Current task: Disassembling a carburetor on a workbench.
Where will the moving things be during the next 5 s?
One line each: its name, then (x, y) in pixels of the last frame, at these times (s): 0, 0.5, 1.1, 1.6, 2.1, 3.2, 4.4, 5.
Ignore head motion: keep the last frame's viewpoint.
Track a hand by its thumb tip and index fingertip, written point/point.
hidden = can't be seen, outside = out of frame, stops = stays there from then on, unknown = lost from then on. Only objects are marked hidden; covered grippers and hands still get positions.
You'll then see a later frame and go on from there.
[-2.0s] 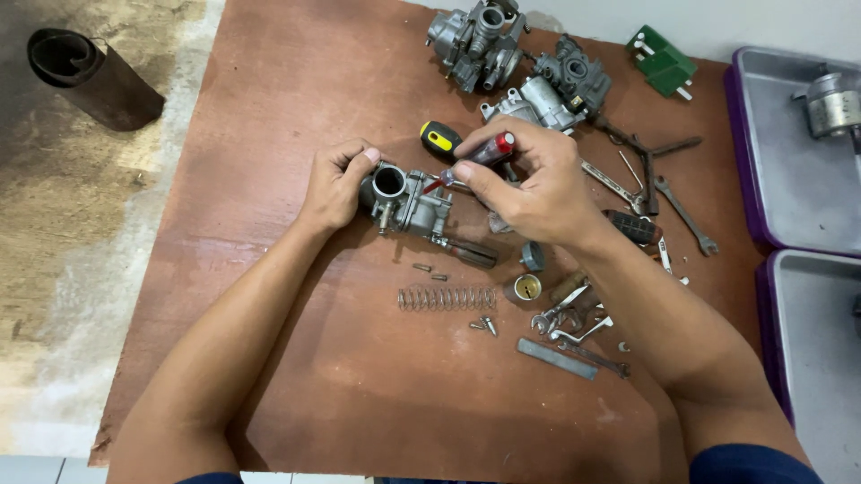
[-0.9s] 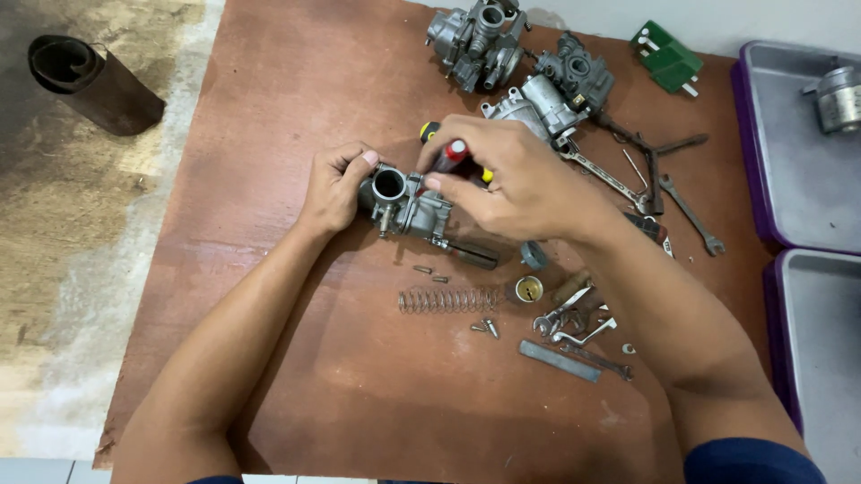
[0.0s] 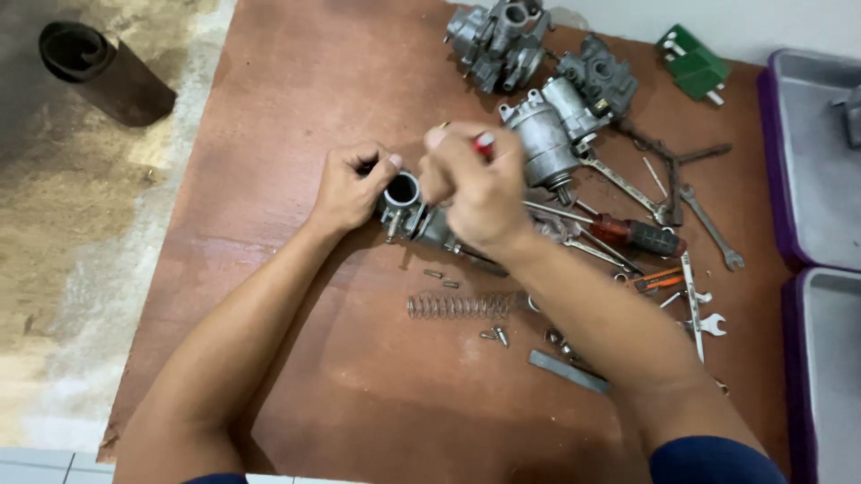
gray metal float bowl: (433, 227) (441, 217) (485, 213) (491, 211) (483, 216) (404, 279) (391, 286) (391, 286)
small red and clear screwdriver: (482, 145) (468, 224) (508, 216) (514, 209) (507, 214) (438, 310) (490, 302) (484, 242)
long coil spring: (459, 307) (459, 307) (459, 307) (459, 307) (459, 307) hidden (453, 348) (461, 339)
right hand: (435, 137)/(450, 184) (434, 261)/(449, 186) (489, 248)/(500, 187) (499, 243)/(507, 187) (494, 248)/(501, 191) (435, 307)/(401, 257) (461, 319)/(493, 293) (459, 268)/(490, 238)

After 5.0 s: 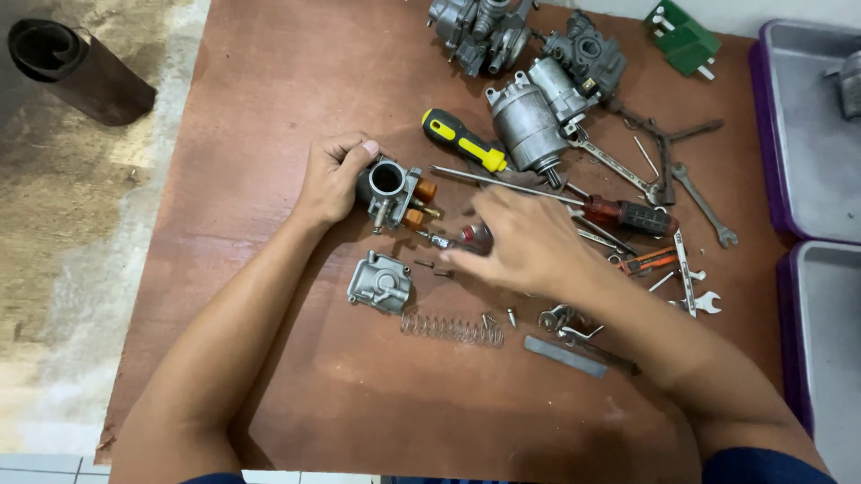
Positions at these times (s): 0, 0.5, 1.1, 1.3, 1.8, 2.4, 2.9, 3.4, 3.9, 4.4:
carburetor body with orange floats: (393, 192) (393, 192) (387, 193) (388, 189) (385, 181) (371, 169) stops
small red and clear screwdriver: (474, 234) (452, 223) (512, 240) (467, 225) (449, 191) (436, 164) (453, 190) (447, 212) (465, 211) (525, 197)
left hand: (372, 146)/(384, 164) (373, 147)/(387, 164) (369, 150)/(382, 163) (366, 148)/(383, 161) (363, 147)/(383, 152) (346, 133)/(366, 144) stops
right hand: (448, 261)/(480, 229) (445, 227)/(438, 210) (499, 248)/(499, 225) (457, 231)/(462, 209) (449, 193)/(446, 185) (410, 178)/(403, 161) (464, 202)/(455, 183) (461, 229)/(452, 206) (470, 228)/(470, 201) (530, 213)/(533, 189)

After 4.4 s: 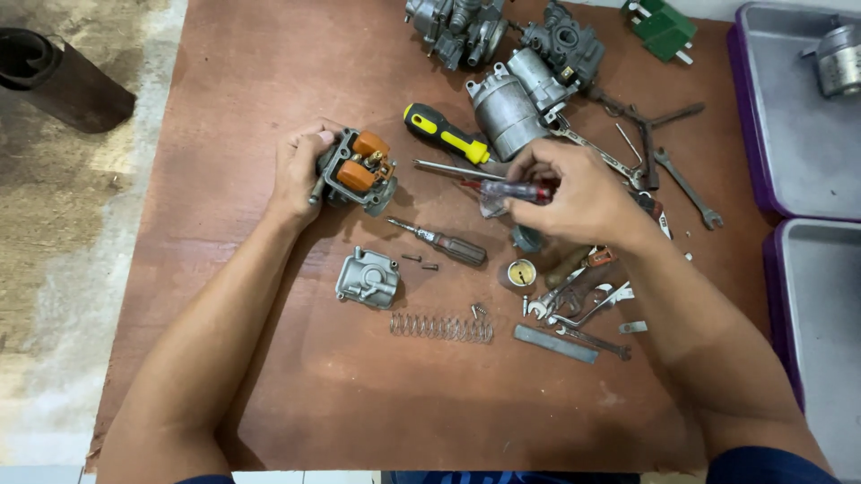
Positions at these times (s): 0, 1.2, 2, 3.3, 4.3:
carburetor body with orange floats: (357, 169) (349, 172) (356, 197) (359, 202) (361, 205)
small red and clear screwdriver: (509, 190) (431, 163) (431, 210) (388, 185) hidden
left hand: (325, 137)/(348, 145) (317, 145)/(356, 112) (331, 145)/(377, 159) (345, 187)/(381, 165) (351, 187)/(379, 168)
right hand: (515, 206)/(516, 182) (394, 192)/(388, 159) (395, 223)/(396, 184) (398, 191)/(384, 178) (378, 178)/(402, 173)

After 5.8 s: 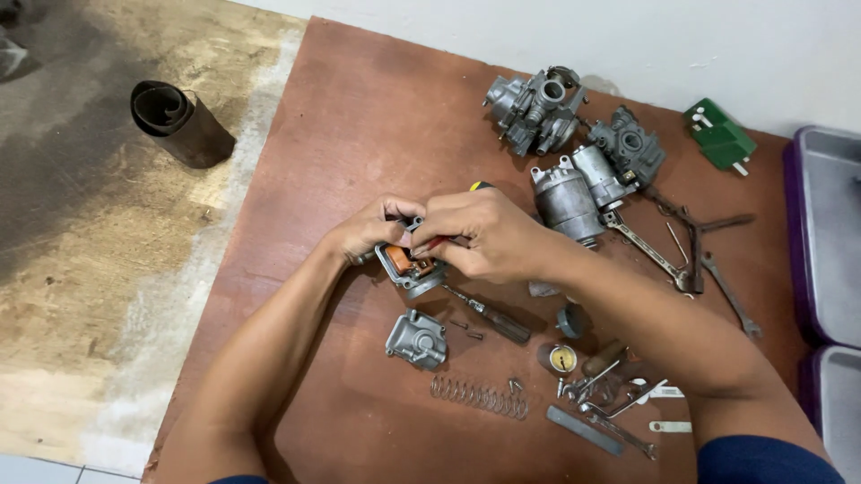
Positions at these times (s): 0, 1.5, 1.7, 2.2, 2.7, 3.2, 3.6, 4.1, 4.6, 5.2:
carburetor body with orange floats: (410, 265) (411, 265) (412, 264) (412, 264) (411, 263) (408, 253) stops
small red and clear screwdriver: (447, 241) (447, 241) (442, 244) (440, 246) (445, 246) (486, 356) (489, 371) (502, 338) (527, 292) (522, 285)
right hand: (433, 249)/(416, 241) (432, 260)/(407, 247) (438, 254)/(416, 243) (431, 262)/(410, 243) (444, 249)/(417, 244) (496, 360)/(493, 347) (501, 372)/(500, 355) (518, 351)/(513, 336) (529, 310)/(532, 286) (522, 297)/(516, 276)

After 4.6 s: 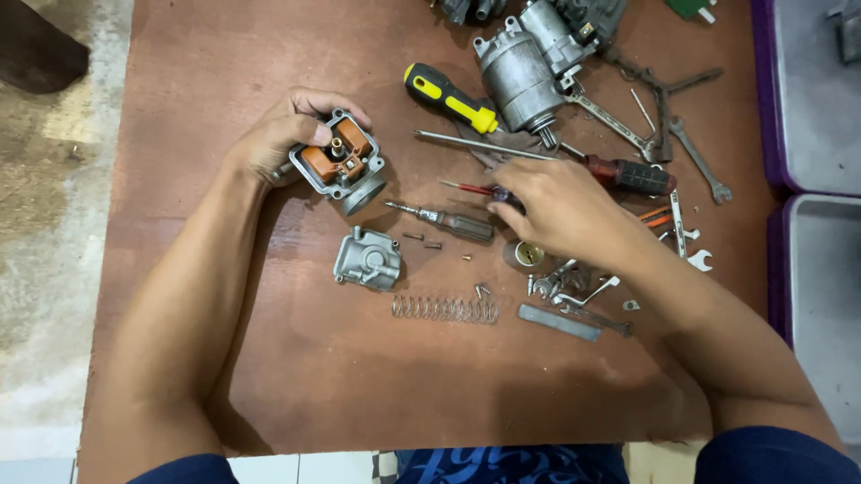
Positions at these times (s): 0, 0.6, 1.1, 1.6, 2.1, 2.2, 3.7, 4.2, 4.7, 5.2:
carburetor body with orange floats: (340, 161) (341, 162) (337, 159) (329, 149) (315, 148) (313, 147) (314, 156) (313, 159) (315, 163) (333, 158)
small red and clear screwdriver: (490, 191) (483, 184) (438, 193) (455, 206) stops
small open-end wrench: (588, 189) (588, 189) (588, 189) (588, 189) (588, 189) (588, 189) (588, 189) (588, 189) (569, 181) (570, 203)
left hand: (321, 138)/(362, 125) (321, 140)/(361, 125) (318, 139)/(359, 124) (309, 123)/(346, 118) (293, 129)/(330, 112) (288, 133)/(324, 115) (295, 139)/(330, 120) (291, 142)/(325, 125) (294, 145)/(329, 128) (314, 136)/(355, 124)
right hand: (494, 211)/(495, 183) (485, 196)/(476, 174) (456, 207)/(457, 184) (596, 213)/(589, 189) (654, 232)/(641, 215) (657, 236)/(641, 220) (597, 275)/(591, 249) (644, 224)/(641, 207) (599, 208)/(596, 194) (585, 209)/(600, 203)

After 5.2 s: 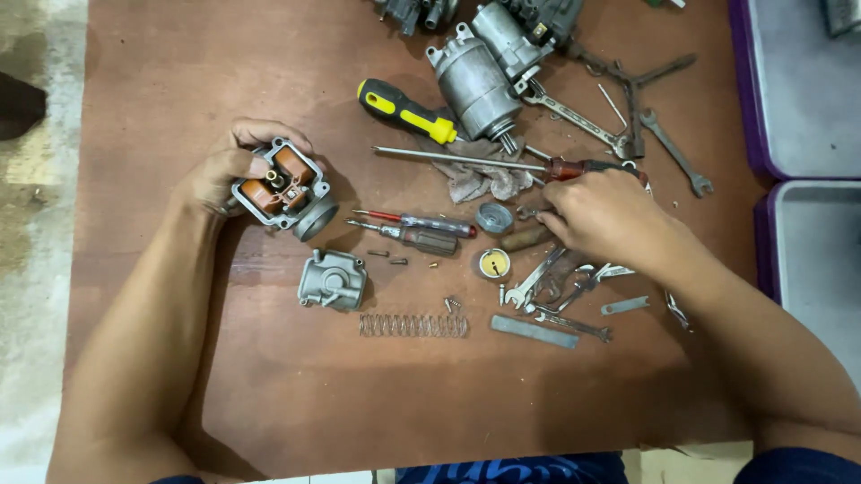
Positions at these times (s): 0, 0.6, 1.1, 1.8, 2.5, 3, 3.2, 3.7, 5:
carburetor body with orange floats: (282, 188) (282, 184) (283, 189) (290, 196) (294, 200) stops
small open-end wrench: (530, 212) (545, 188) (482, 183) (399, 183) (307, 204) (293, 201) (310, 190) (391, 154) (294, 208)
left hand: (258, 170)/(304, 152) (255, 164)/(299, 144) (259, 170)/(304, 151) (269, 176)/(308, 156) (272, 182)/(312, 161) stops
right hand: (546, 218)/(561, 211) (539, 201)/(546, 186) (490, 152)/(492, 156) (398, 156)/(398, 161) (325, 200)/(306, 189) (305, 201)/(294, 192) (313, 200)/(303, 186) (400, 154)/(394, 146) (317, 220)/(297, 195)

